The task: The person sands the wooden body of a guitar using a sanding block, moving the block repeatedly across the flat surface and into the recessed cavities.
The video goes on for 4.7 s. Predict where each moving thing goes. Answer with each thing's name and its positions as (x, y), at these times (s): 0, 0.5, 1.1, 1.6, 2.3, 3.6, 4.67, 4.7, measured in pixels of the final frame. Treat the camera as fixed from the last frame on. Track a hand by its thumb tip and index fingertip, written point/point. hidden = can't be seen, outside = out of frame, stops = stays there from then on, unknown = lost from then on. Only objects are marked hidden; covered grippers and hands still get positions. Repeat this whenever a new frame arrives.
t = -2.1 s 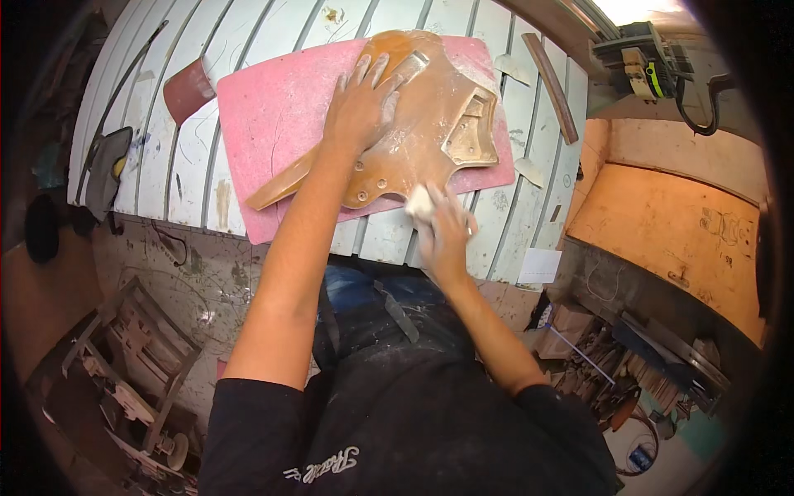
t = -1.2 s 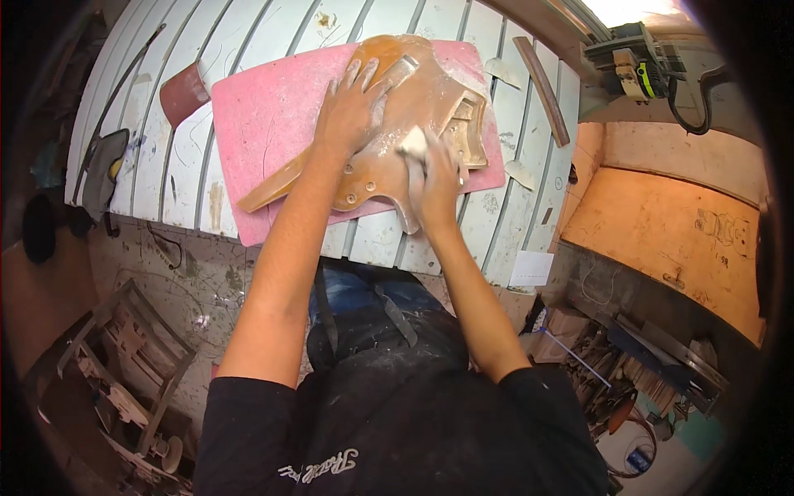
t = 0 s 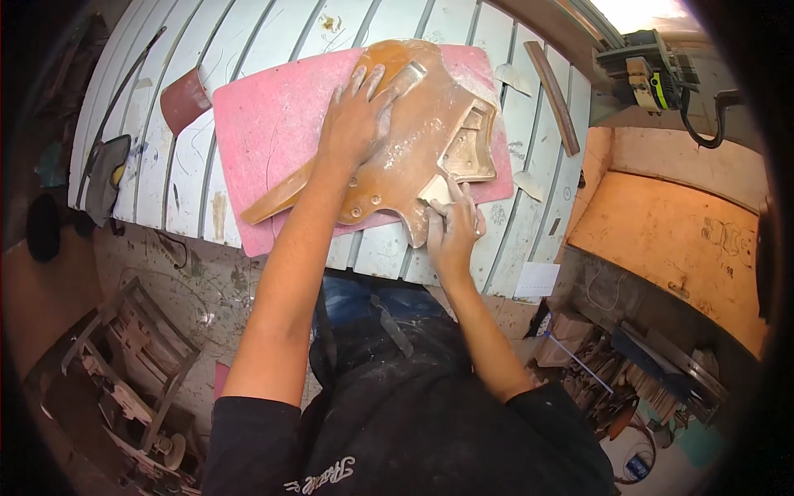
wooden guitar body: (399, 136) (402, 134) (398, 133) (404, 139) (404, 139) (385, 131) (358, 133) (358, 134)
sanding block wrapped in sandpaper: (435, 192) (430, 153) (410, 186) (487, 242) (484, 240) (473, 168) (409, 181) (404, 181)
pink mat: (359, 145) (359, 145) (359, 145) (359, 145) (359, 145) (355, 111) (343, 107) (343, 107)
left hand: (383, 110)/(391, 88) (384, 110)/(393, 88) (377, 106)/(384, 85) (446, 257)/(461, 220) (457, 261)/(461, 211) (272, 141)/(240, 118) (303, 97)/(270, 88) (305, 96)/(272, 90)
right hand: (429, 198)/(436, 194) (424, 163)/(431, 154) (411, 203)/(415, 188) (474, 242)/(482, 240) (474, 243)/(482, 243) (469, 162)/(472, 165) (406, 205)/(413, 186) (399, 205)/(402, 186)

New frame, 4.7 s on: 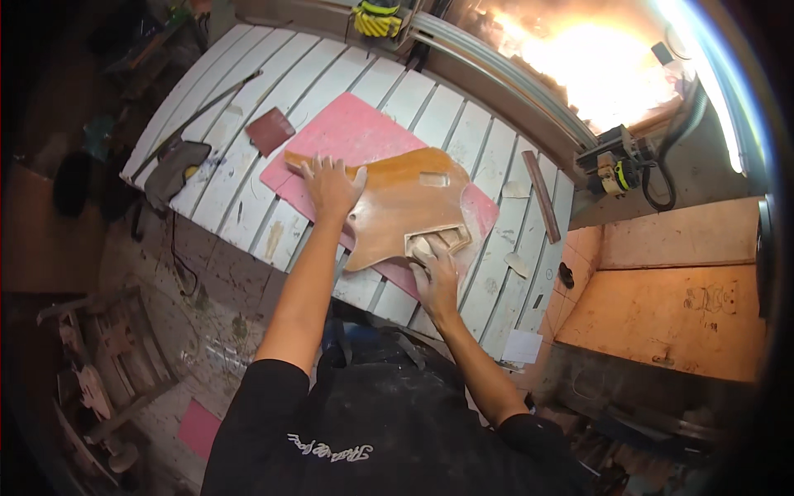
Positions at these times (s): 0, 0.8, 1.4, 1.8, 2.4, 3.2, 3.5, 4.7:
sanding block wrapped in sandpaper: (423, 248) (413, 214) (419, 233) (385, 195) (371, 233) (364, 191) (366, 222) (366, 244)
left hand: (361, 171)/(336, 159) (361, 164)/(336, 158) (361, 163)/(335, 157) (360, 159)/(335, 155) (355, 156)/(340, 154) (348, 161)/(341, 157) stops
right hand: (416, 266)/(422, 252) (407, 234)/(400, 219) (415, 251)/(408, 237) (382, 216)/(376, 205) (371, 242)/(364, 234) (369, 223)/(361, 215) (372, 244)/(363, 238) (372, 253)/(360, 245)

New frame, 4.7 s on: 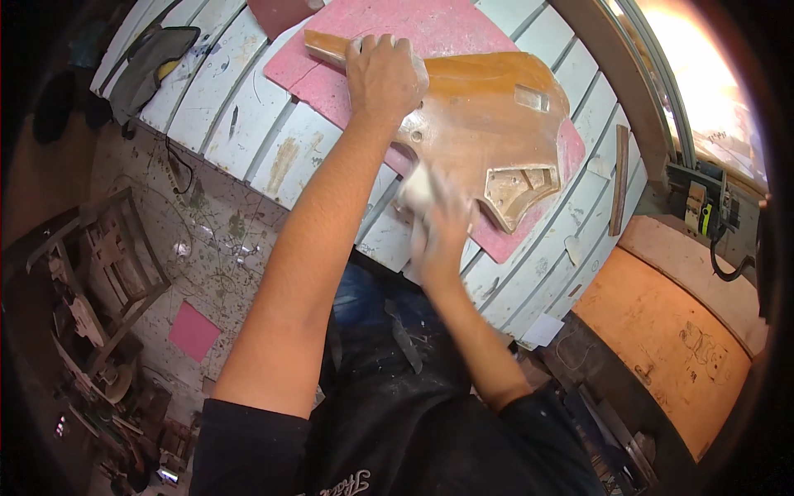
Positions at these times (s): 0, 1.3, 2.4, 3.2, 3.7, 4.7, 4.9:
wooden guitar body: (471, 126) (473, 134) (488, 157) stops
sanding block wrapped in sandpaper: (418, 188) (508, 251) (485, 282) (490, 283) (495, 277) (477, 289) (499, 264)
pink mat: (432, 104) (434, 118) (438, 134) stops
left hand: (411, 58)/(400, 53) (442, 152)/(385, 106) (477, 264)/(482, 230) (482, 263)/(485, 234) (480, 256)/(484, 229) (472, 275)/(479, 247) (480, 238)/(470, 224)
right hand: (423, 202)/(410, 189) (530, 236)/(517, 220) (520, 256)/(488, 234) (525, 254)/(488, 238) (528, 248)/(493, 235) (486, 263)/(459, 263) (516, 243)/(488, 232)

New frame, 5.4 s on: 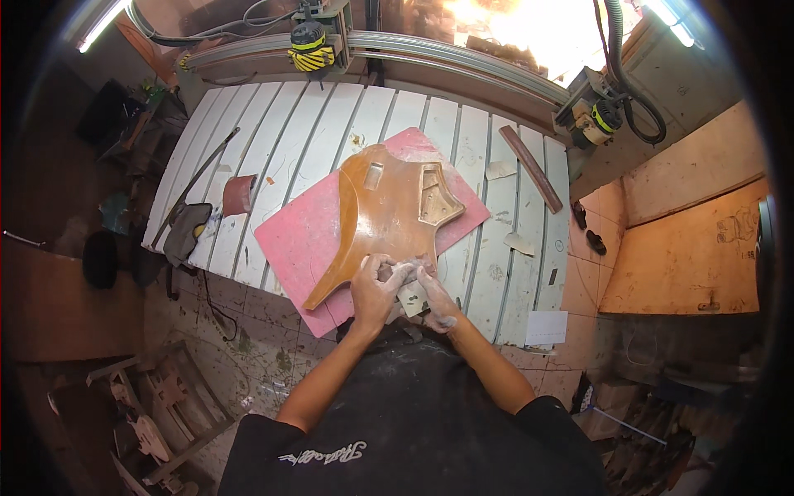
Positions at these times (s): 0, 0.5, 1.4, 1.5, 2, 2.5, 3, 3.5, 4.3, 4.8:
sanding block wrapped in sandpaper: (413, 295) (419, 295) (429, 297) (427, 305) (441, 270) (442, 262) (447, 254) (446, 277) (448, 242) (445, 257)
left hand: (406, 268)/(392, 264) (406, 274)/(400, 261) (412, 288)/(409, 268) (409, 302)/(405, 272) (399, 230)/(374, 195) (396, 225)/(374, 192) (396, 224)/(375, 193) stops
right hand: (424, 263)/(398, 271) (418, 268)/(405, 280) (437, 270)/(417, 269) (435, 281)/(412, 279) (436, 285)/(438, 266) (434, 276)/(434, 261) (435, 266)/(435, 254) (437, 280)/(436, 266) (441, 260)/(438, 246) (438, 266)/(437, 253)

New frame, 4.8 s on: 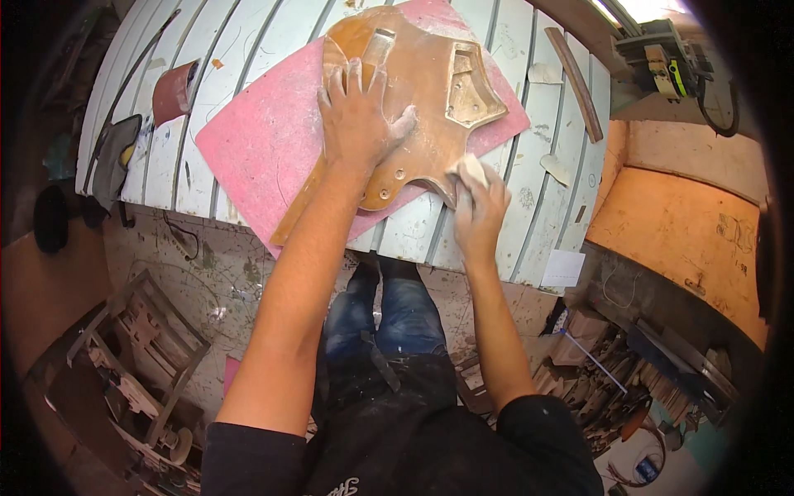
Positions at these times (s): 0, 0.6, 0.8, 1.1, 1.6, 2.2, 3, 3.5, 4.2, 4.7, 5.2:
sanding block wrapped in sandpaper: (470, 171) (471, 176) (471, 170) (473, 159) (467, 174) (476, 175) (464, 174) (468, 147) (469, 149) (466, 166) (471, 167)
right hand: (459, 181)/(460, 164) (460, 189)/(459, 170) (461, 188)/(459, 169) (462, 182)/(461, 165) (457, 186)/(456, 168) (466, 183)/(468, 166) (454, 189)/(453, 171) (456, 171)/(456, 155) (457, 165)/(459, 150) (457, 183)/(459, 166) (460, 184)/(463, 166)

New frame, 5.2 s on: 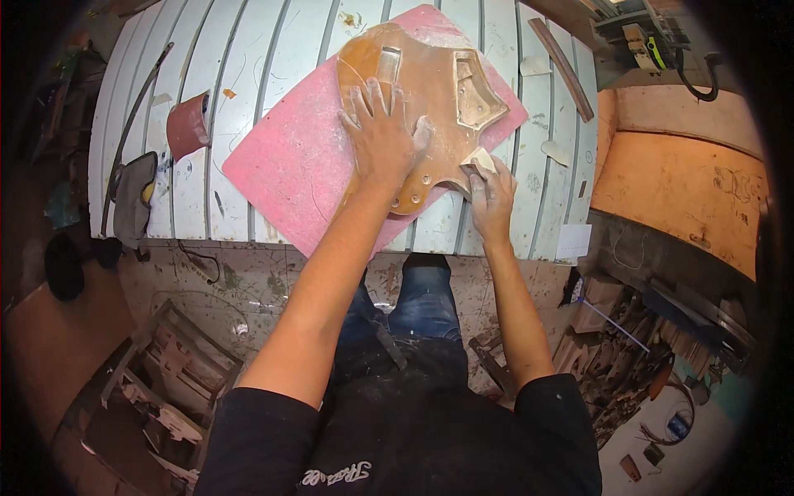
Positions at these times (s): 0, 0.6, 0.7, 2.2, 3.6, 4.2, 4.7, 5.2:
sanding block wrapped in sandpaper: (480, 162) (472, 176) (472, 178) (475, 169) (472, 138) (525, 194) (463, 218) (478, 175)
left hand: (423, 122)/(395, 86) (412, 121)/(387, 86) (411, 122)/(386, 87) (416, 118)/(392, 86) (410, 119)/(389, 86) (484, 191)/(474, 162) (466, 233)/(458, 203) (358, 210)/(329, 178)
right hand: (473, 179)/(473, 162) (464, 172)/(461, 160) (465, 178)/(463, 165) (471, 182)/(469, 167) (468, 164)/(463, 155) (518, 206)/(519, 197) (469, 222)/(460, 216) (464, 176)/(464, 172)

